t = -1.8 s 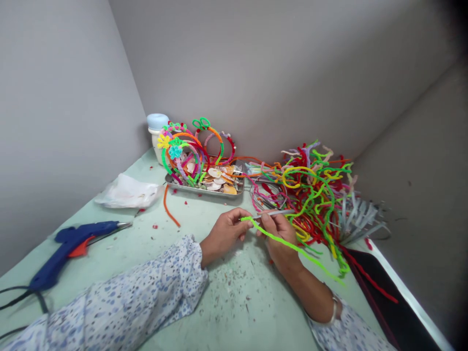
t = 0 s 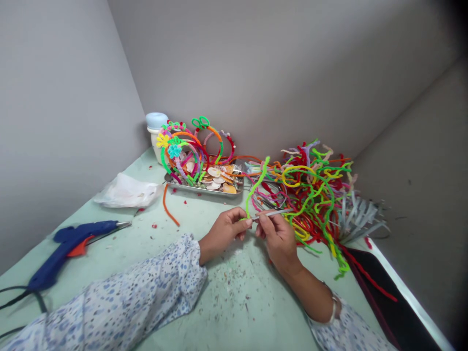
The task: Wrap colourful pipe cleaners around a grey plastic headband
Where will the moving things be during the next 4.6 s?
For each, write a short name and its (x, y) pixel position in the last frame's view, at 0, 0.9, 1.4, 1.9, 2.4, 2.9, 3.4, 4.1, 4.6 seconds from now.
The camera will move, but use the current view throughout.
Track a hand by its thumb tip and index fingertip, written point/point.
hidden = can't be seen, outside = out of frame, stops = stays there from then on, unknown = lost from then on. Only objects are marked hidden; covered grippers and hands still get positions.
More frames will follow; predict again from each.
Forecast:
lime green pipe cleaner: (255, 186) (251, 184) (255, 185) (257, 185) (265, 191) (266, 188) (264, 189) (271, 194) (280, 204)
left hand: (255, 221)/(248, 226) (253, 218)/(249, 227) (252, 218)/(247, 228) (251, 216)/(248, 227) (253, 217)/(246, 228) (254, 220)/(250, 215) (256, 222)/(249, 218) stops

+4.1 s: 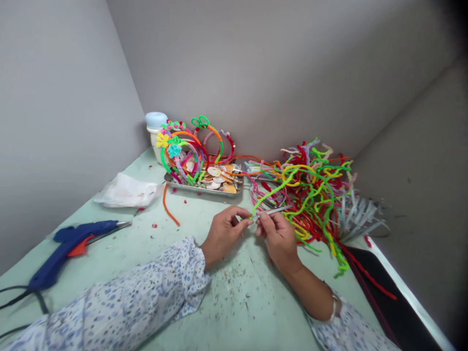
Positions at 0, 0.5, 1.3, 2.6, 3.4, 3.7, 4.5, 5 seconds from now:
lime green pipe cleaner: (271, 193) (281, 203) (282, 203) (281, 205) (280, 204) (275, 205) (272, 207) (278, 236)
grey plastic headband: (273, 211) (274, 210) (273, 209) (271, 209) (270, 208) (265, 204) (257, 196) (257, 197)
left hand: (253, 221)/(251, 218) (252, 221)/(251, 220) (250, 222)/(251, 223) (250, 222)/(253, 226) (251, 221)/(254, 224) (248, 217)/(250, 219) (246, 211)/(246, 213) (248, 213)/(247, 214)
right hand: (263, 214)/(260, 223) (263, 214)/(259, 224) (262, 215)/(260, 227) (261, 216)/(260, 228) (261, 215)/(260, 227) (263, 216)/(259, 221) (253, 221)/(256, 219) (253, 221)/(253, 214)

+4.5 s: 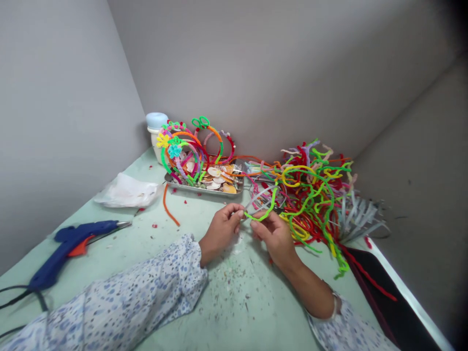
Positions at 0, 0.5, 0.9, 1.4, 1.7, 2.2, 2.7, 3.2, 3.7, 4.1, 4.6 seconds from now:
lime green pipe cleaner: (271, 208) (278, 236) (287, 261) (288, 267) (287, 267) (285, 245) (277, 220) (257, 193) (249, 186) (249, 186) (253, 190)
grey plastic headband: (257, 196) (257, 197) (266, 206) (269, 208) (270, 208) stops
left hand: (246, 211)/(245, 213) (248, 213)/(247, 215) (253, 220)/(252, 223) (255, 224)/(254, 231) (259, 233)/(254, 227) (253, 226)/(252, 225) (251, 222)/(252, 223) (254, 220)/(250, 222) (257, 221)/(248, 224) (256, 221)/(250, 226) (253, 219)/(250, 227)
right hand: (253, 221)/(256, 219) (253, 222)/(253, 215) (261, 215)/(257, 220) stops

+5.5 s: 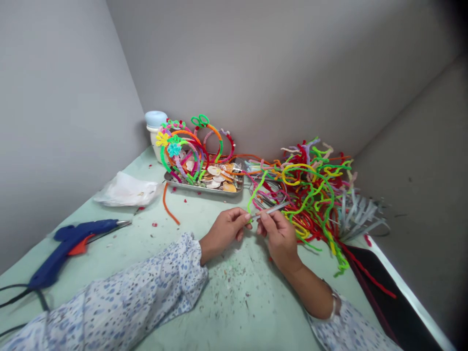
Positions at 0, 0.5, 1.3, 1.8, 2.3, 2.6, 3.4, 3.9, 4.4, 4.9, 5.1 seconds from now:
lime green pipe cleaner: (255, 191) (260, 197) (265, 205) (266, 199) (265, 196) (265, 197) (271, 202) (271, 204) stops
left hand: (254, 215)/(250, 224) (254, 216)/(250, 226) (253, 217)/(250, 226) (253, 214)/(250, 225) (248, 213)/(247, 213) (254, 219)/(248, 215) (253, 216)/(251, 215) (252, 216)/(254, 218) stops

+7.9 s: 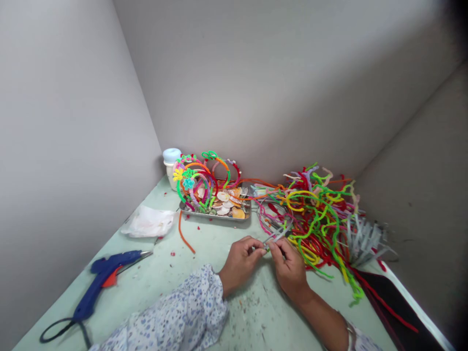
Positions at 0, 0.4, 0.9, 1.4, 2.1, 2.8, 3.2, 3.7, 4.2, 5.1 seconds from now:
lime green pipe cleaner: (278, 235) (278, 236) (281, 236) (282, 236) (282, 235) (281, 236) (281, 236) (277, 234) (283, 261) (287, 283)
grey plastic headband: (276, 235) (276, 235) (277, 233) (278, 232) (278, 232) (277, 234) (278, 235) (265, 218) (261, 219) (271, 224)
left hand: (265, 250)/(266, 253) (265, 250)/(267, 252) (263, 248)/(266, 253) (263, 249)/(266, 251) (264, 249)/(267, 252) (264, 249)/(266, 252) (262, 247)/(265, 251) (257, 237)/(257, 238) (257, 237)/(256, 237) (263, 244)/(262, 247)
right hand: (272, 246)/(271, 255) (272, 244)/(272, 254) (271, 245)/(272, 254) (273, 245)/(273, 253) (273, 245)/(272, 254) (273, 244)/(273, 254) (271, 244)/(270, 251) (264, 244)/(259, 243) (261, 250)/(261, 244) (268, 242)/(265, 239)

